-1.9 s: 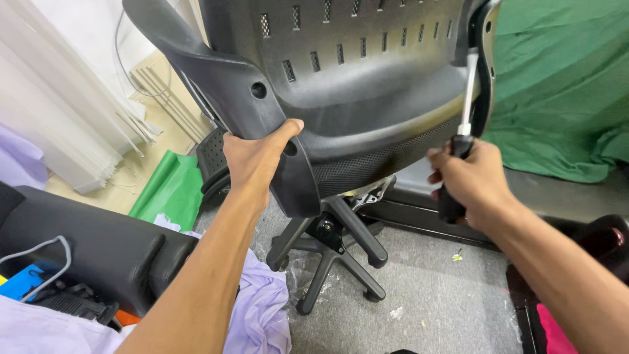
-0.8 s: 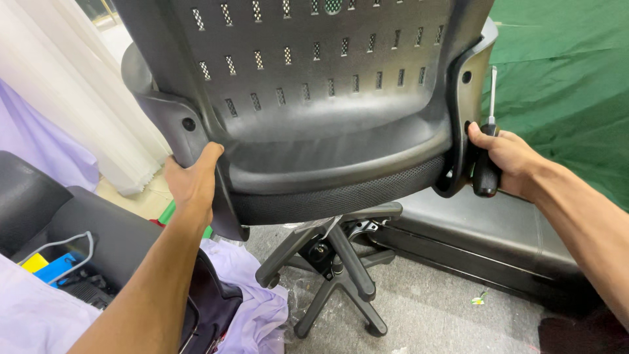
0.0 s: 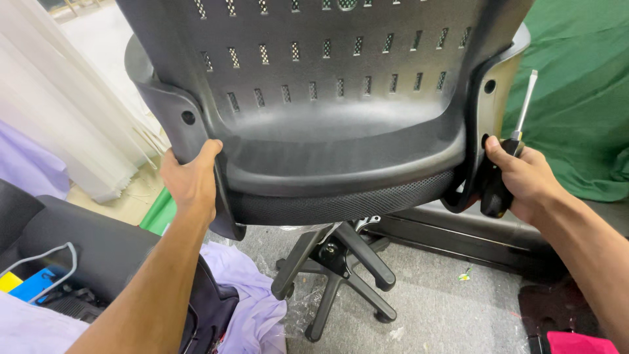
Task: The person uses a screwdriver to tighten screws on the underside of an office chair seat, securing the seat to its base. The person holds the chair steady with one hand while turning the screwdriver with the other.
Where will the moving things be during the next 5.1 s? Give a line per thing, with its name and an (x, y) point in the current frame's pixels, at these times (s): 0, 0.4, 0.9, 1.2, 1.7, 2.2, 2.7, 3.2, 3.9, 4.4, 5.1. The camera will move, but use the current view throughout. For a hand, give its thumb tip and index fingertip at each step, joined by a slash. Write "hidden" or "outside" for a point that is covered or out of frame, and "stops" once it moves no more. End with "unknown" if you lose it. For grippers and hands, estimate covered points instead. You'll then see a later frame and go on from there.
black-handled screwdriver: (512, 147) (504, 143) (506, 126) (406, 153) (316, 185) (303, 193) (377, 144) (446, 169) (427, 197) (425, 193) (428, 188)
black office chair with slotted back: (334, 138) (331, 135) (332, 139) (333, 134) (335, 134) (339, 132) (335, 124) (351, 134) (349, 136) (347, 135) (343, 129)
left hand: (215, 142)/(195, 143) (213, 141)/(189, 144) (187, 135)/(176, 135) (169, 136)/(175, 136) (177, 137)/(175, 134) (172, 141)/(184, 141) (234, 147)/(205, 134) (250, 165)/(211, 146) (261, 176)/(215, 163) (269, 180)/(222, 168) (272, 179)/(217, 167)
right hand: (490, 137)/(477, 155) (485, 134)/(476, 149) (478, 113)/(482, 126) (380, 144)/(382, 155) (291, 180)/(295, 189) (276, 187)/(282, 198) (351, 138)/(356, 144) (415, 146)/(431, 166) (423, 141)/(410, 170) (423, 134)/(412, 169) (419, 137)/(420, 158)

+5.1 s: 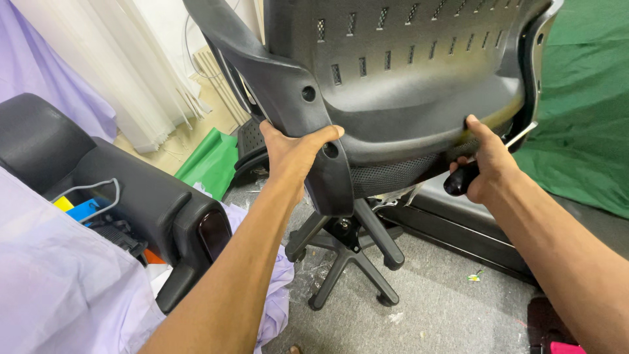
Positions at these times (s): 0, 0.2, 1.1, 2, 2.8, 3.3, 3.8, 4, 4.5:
black-handled screwdriver: (472, 170) (497, 141) (384, 187) (401, 215) (409, 209) (409, 207) (406, 207) (408, 206) (398, 206)
left hand: (338, 131)/(283, 118) (339, 132)/(281, 117) (321, 148)/(279, 126) (355, 151)/(359, 165) (355, 152)/(358, 164) (354, 149)/(360, 161) (350, 143)/(355, 164) (341, 135)/(333, 170) (325, 134)/(293, 140)
right hand: (472, 118)/(468, 142) (460, 125)/(472, 137) (378, 158)/(353, 176) (388, 181)/(370, 209) (388, 182)/(381, 213) (387, 176)/(377, 207) (376, 169)/(372, 201) (377, 167)/(372, 200) (384, 178)/(367, 198)

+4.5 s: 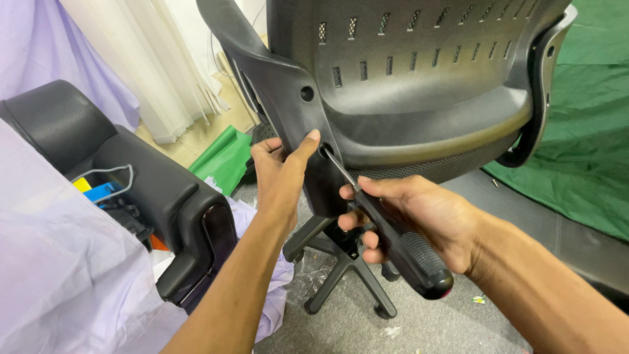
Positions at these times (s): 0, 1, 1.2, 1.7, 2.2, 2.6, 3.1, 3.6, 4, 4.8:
black-handled screwdriver: (375, 209) (383, 196) (382, 199) (381, 198) (379, 194) (373, 199) (385, 210) (378, 213) (385, 206) (372, 221)
left hand: (314, 133)/(285, 138) (240, 126)/(287, 131) (291, 105)/(298, 127) (293, 102)/(299, 130) (293, 103)/(300, 128) (298, 105)/(279, 128) (293, 110)/(302, 134) (294, 110)/(288, 135) (291, 109)/(306, 136) (286, 110)/(313, 123)
right hand: (363, 180)/(346, 199) (386, 183)/(361, 182) (385, 180)/(356, 189) (384, 180)/(356, 187) (380, 174)/(348, 183) (353, 204)/(359, 214) (360, 174)/(342, 194) (349, 182)/(339, 205) (355, 171)/(344, 191) (362, 190)/(336, 201)

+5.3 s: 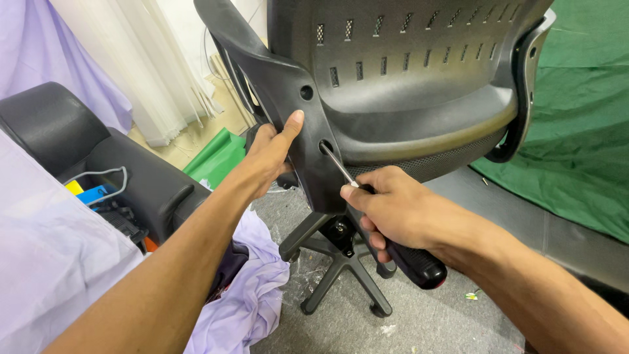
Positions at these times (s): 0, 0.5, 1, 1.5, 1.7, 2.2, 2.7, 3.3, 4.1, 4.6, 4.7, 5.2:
black-handled screwdriver: (368, 192) (369, 201) (374, 204) (369, 205) (362, 190) (371, 190) (366, 188) (371, 201) (366, 184) (366, 191) (370, 200) (360, 198)
left hand: (297, 112)/(290, 129) (283, 106)/(311, 120) (297, 113)/(271, 133) (293, 111)/(311, 120) (292, 111)/(309, 121) (301, 113)/(303, 124) (294, 106)/(312, 120) (293, 105)/(312, 113) (290, 102)/(311, 116) (298, 106)/(309, 125) (299, 108)/(302, 128) (288, 108)/(309, 117)
right hand: (341, 189)/(351, 214) (375, 177)/(342, 189) (351, 191)/(351, 214) (363, 177)/(339, 193) (370, 172)/(348, 181) (347, 191)/(350, 210) (369, 169)/(341, 178) (357, 178)/(337, 194) (375, 168)/(354, 165) (364, 168)/(337, 181) (357, 177)/(338, 194) (361, 175)/(325, 181)

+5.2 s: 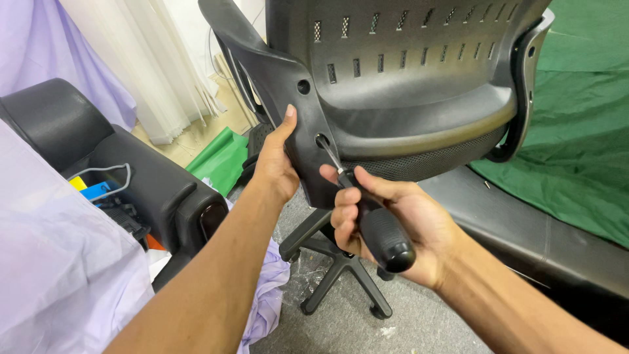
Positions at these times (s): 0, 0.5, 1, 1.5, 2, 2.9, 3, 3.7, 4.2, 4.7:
black-handled screwdriver: (359, 195) (374, 182) (369, 204) (360, 182) (366, 193) (370, 198) (369, 198) (370, 203) (372, 197) (364, 203)
left hand: (290, 107)/(311, 116) (302, 110)/(306, 130) (304, 111)/(301, 130) (296, 105)/(311, 123) (298, 107)/(308, 127) (304, 113)/(299, 129) (306, 114)/(300, 131) (283, 102)/(313, 114) (297, 109)/(294, 132) (291, 110)/(311, 122)
right hand: (360, 172)/(325, 178) (361, 159)/(339, 171) (348, 180)/(335, 191) (367, 167)/(349, 176) (345, 196)/(355, 209) (355, 174)/(343, 196) (349, 185)/(347, 207) (376, 181)/(353, 199) (358, 170)/(340, 189) (354, 178)/(333, 199)

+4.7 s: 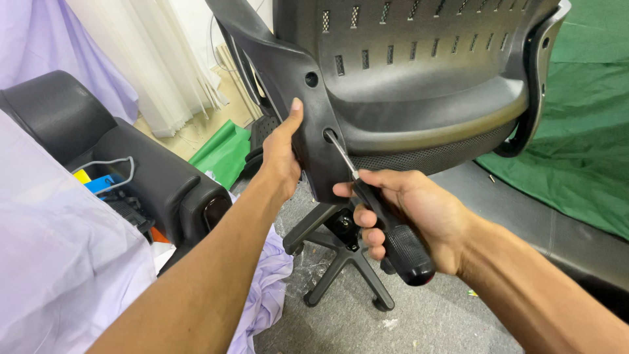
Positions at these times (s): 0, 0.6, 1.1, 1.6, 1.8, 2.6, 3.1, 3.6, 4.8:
black-handled screwdriver: (371, 198) (370, 193) (370, 192) (371, 179) (371, 176) (375, 195) (375, 189) (373, 195) (375, 198)
left hand: (295, 102)/(315, 115) (277, 93)/(304, 111) (276, 93)/(309, 107) (290, 93)/(305, 115) (293, 92)/(307, 113) (291, 91)/(310, 108) (292, 91)/(311, 108) (297, 94)/(304, 119) (317, 112)/(308, 119)
right hand: (362, 172)/(339, 194) (371, 169)/(349, 186) (365, 162)/(340, 180) (381, 164)/(355, 163) (382, 164)/(357, 164) (378, 170)/(349, 186) (381, 171)/(354, 180) (368, 172)/(347, 192) (357, 184)/(353, 203)

